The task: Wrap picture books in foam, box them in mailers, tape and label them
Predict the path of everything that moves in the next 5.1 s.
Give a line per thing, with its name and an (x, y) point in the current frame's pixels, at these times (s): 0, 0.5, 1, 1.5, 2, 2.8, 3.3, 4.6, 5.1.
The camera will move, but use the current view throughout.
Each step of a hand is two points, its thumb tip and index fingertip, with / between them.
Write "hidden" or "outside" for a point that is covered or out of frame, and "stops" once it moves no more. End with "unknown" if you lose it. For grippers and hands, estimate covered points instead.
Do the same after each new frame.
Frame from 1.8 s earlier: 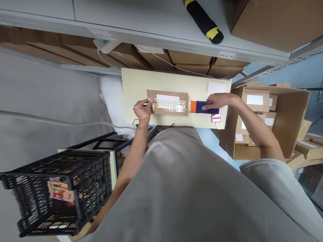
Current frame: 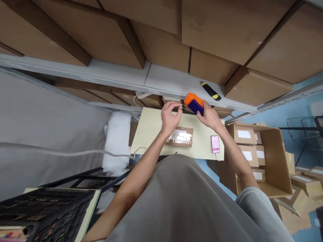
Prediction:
brown cardboard mailer box: (180, 136) (180, 136) (178, 136) (177, 135) (173, 125) (159, 132) stops
orange and blue tape dispenser: (194, 104) (178, 81) (181, 79) (181, 79) (181, 79) (186, 81) (181, 84) (198, 147) (196, 144)
left hand: (180, 107)/(182, 106) (167, 107)/(171, 105) (171, 137)/(167, 135) (167, 133)/(165, 131) (157, 133)/(157, 130) (152, 109)/(157, 106) (153, 126)/(156, 123) (188, 157)/(189, 152) (174, 153)/(177, 147)
right hand: (198, 111)/(200, 105) (182, 84)/(183, 77) (183, 137)/(196, 135) (193, 136)/(194, 134) (188, 136)/(189, 136) (180, 93)/(184, 85) (172, 96)/(179, 93) (190, 155)/(193, 149) (191, 154)/(193, 150)

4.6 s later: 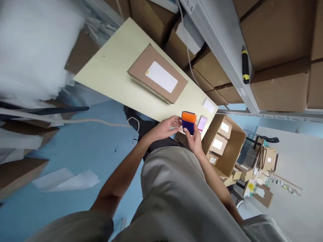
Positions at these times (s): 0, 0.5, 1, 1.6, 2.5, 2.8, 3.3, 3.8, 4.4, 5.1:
brown cardboard mailer box: (158, 75) (158, 75) (158, 75) (158, 75) (158, 75) (158, 75) (158, 75) (163, 70) (171, 76) (169, 79)
orange and blue tape dispenser: (189, 122) (188, 119) (186, 121) (185, 121) (188, 118) (188, 115) (186, 114) (181, 117) (174, 120) (183, 102)
left hand: (183, 128)/(182, 123) (176, 115)/(179, 111) (178, 117)/(180, 117) (174, 118)/(174, 119) (150, 98)/(148, 101) (150, 96)/(149, 98) (150, 86)/(146, 85) (174, 85)/(160, 75) (168, 89)/(151, 74) (164, 91)/(152, 75)
right hand: (185, 127)/(187, 122) (184, 126)/(186, 123) (185, 129)/(185, 124) (184, 129)/(184, 125) (187, 124)/(190, 122) (187, 120)/(190, 119) (184, 119)/(187, 116) (180, 122)/(183, 120) (176, 127)/(179, 123) (189, 107)/(188, 104)

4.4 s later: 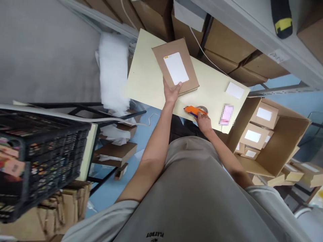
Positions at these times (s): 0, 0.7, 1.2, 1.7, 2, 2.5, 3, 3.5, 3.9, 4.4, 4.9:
brown cardboard mailer box: (176, 67) (174, 71) (178, 86) (179, 87) (181, 88) (168, 80) (169, 81) (171, 86) (171, 85) (166, 87) (166, 87)
orange and blue tape dispenser: (196, 112) (204, 91) (175, 109) (197, 102) (210, 98) (206, 99) (203, 100) (199, 101) (201, 91) outside outside
left hand: (180, 82)/(165, 71) (176, 85)/(166, 72) (174, 84)/(164, 69) (177, 86)/(166, 71) (178, 85)/(169, 70) (190, 97)/(188, 82) (188, 100)/(188, 85) (184, 105)/(187, 89) (182, 106)/(187, 92) (213, 20)/outside (178, 72)/(186, 59)
right hand: (196, 119)/(199, 114) (206, 96)/(206, 92) (177, 115)/(173, 110) unknown

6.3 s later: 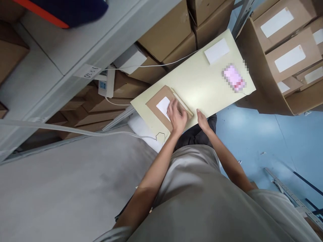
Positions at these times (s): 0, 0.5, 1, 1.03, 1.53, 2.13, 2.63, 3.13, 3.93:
brown cardboard mailer box: (168, 109) (173, 109) (179, 106) (179, 105) (179, 106) (178, 96) (175, 95) (185, 96) (184, 94)
left hand: (181, 108)/(177, 98) (157, 91)/(155, 90) unknown
right hand: (196, 109)/(193, 110) (197, 108)/(194, 104) (189, 98)/(198, 90) (189, 99)/(198, 90) (195, 99)/(197, 94) (199, 103)/(199, 97) (195, 92)/(196, 89) (204, 85)/(203, 82) (195, 83)/(198, 87)

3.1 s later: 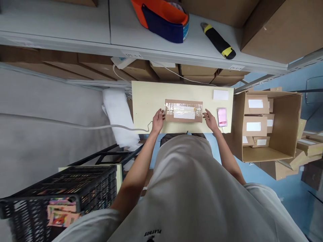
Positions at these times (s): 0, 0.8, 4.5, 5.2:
white shipping label: hidden hidden (209, 119) (216, 120)
left hand: (165, 111)/(164, 109) (171, 108)/(170, 109) (206, 116)/(199, 119) (216, 127)/(212, 118)
right hand: (202, 114)/(202, 110) (197, 108)/(196, 111) (217, 113)/(210, 119) (221, 124)/(221, 125)

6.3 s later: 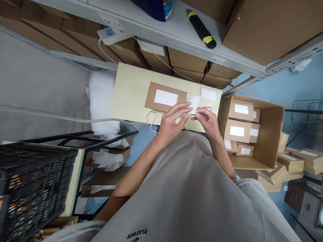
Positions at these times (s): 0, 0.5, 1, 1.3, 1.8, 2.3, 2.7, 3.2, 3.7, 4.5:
white shipping label: (193, 105) (186, 109) (143, 102) (104, 101) (47, 102) (7, 101) (11, 76) (104, 76) (138, 91) (156, 108)
label backing paper: hidden hidden hidden hidden (98, 82) (60, 67) hidden hidden hidden hidden
left hand: (190, 115)/(194, 110) (185, 113)/(185, 110) (136, 103)/(144, 107) (84, 90)/(97, 98) (23, 103)/(32, 106) outside/(2, 108) (7, 80)/(34, 89) (94, 91)/(104, 93) (130, 106)/(139, 108) (138, 115)/(144, 116)
right hand: (195, 114)/(193, 114) (184, 111)/(183, 113) (139, 104)/(147, 108) (112, 101)/(122, 105) (92, 78)/(107, 83) (64, 61)/(70, 67) (79, 75)/(86, 80) (125, 75)/(137, 83) (154, 75)/(158, 80) (160, 95)/(161, 97)

